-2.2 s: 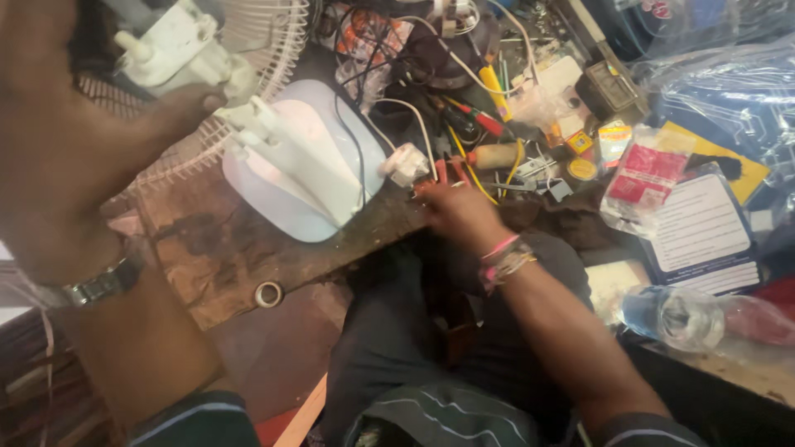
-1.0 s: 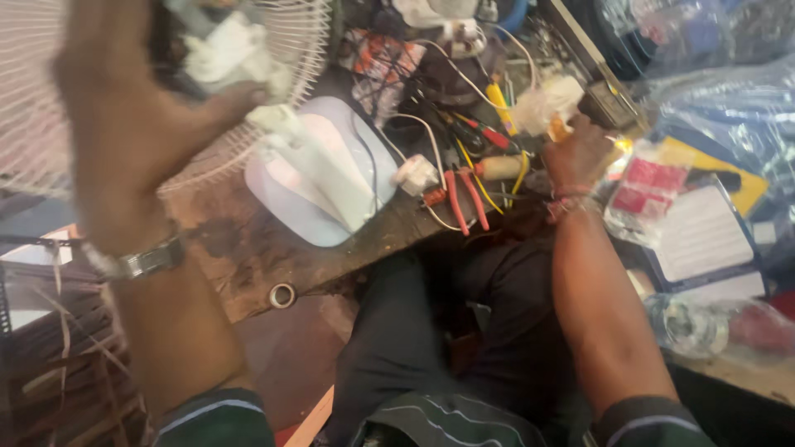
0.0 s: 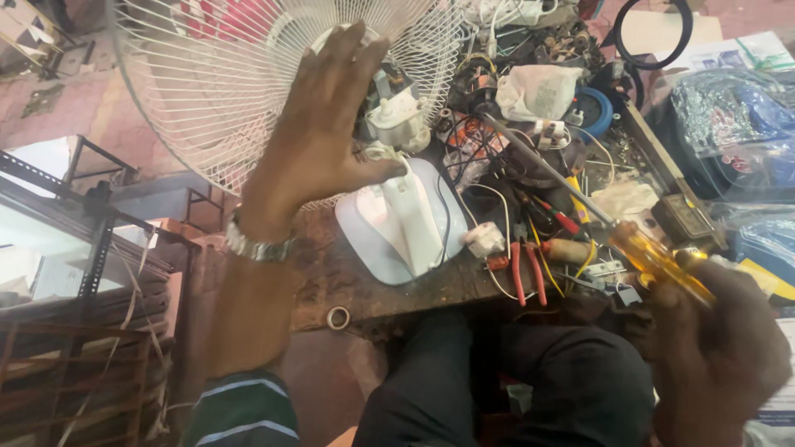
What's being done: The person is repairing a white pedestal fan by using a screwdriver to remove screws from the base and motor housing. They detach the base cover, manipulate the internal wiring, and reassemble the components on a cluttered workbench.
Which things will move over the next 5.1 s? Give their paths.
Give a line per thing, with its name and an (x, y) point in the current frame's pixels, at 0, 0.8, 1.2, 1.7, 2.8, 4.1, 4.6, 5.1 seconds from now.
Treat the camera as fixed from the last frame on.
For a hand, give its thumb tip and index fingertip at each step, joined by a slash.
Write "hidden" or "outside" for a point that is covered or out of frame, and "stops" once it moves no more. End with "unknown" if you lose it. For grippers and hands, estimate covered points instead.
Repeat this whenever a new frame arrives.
white fan: (366, 130) (360, 124) (362, 122) (365, 119) (360, 113) stops
long screwdriver with amber handle: (609, 223) (509, 212) (509, 197) (516, 182) (518, 175) (510, 181) stops
left hand: (400, 170)/(380, 43) (390, 130)/(396, 53) (389, 131)/(398, 52) (393, 124)/(400, 52) (382, 121)/(391, 48) (385, 120)/(374, 66) (376, 118)/(368, 127) (377, 122)/(368, 130)
right hand: (666, 286)/(685, 274) (562, 260)/(577, 234) (565, 239)/(571, 215) (585, 207)/(570, 199) (560, 210)/(604, 174) (569, 211)/(613, 167) (573, 216)/(603, 173) (552, 220)/(587, 185)

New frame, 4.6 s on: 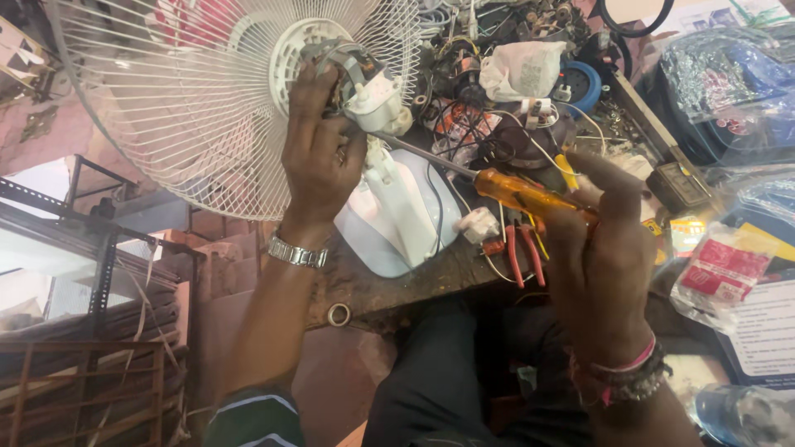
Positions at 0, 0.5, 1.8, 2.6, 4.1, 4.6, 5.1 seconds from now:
long screwdriver with amber handle: (482, 179) (477, 183) (482, 185) (479, 183) (483, 181) (478, 178) (535, 186)
right hand: (556, 205)/(582, 159) (533, 212)/(563, 173) (538, 213)/(552, 181) (538, 215)/(563, 177) (531, 208)/(557, 179) (543, 206)/(563, 177) (596, 217)/(606, 209)

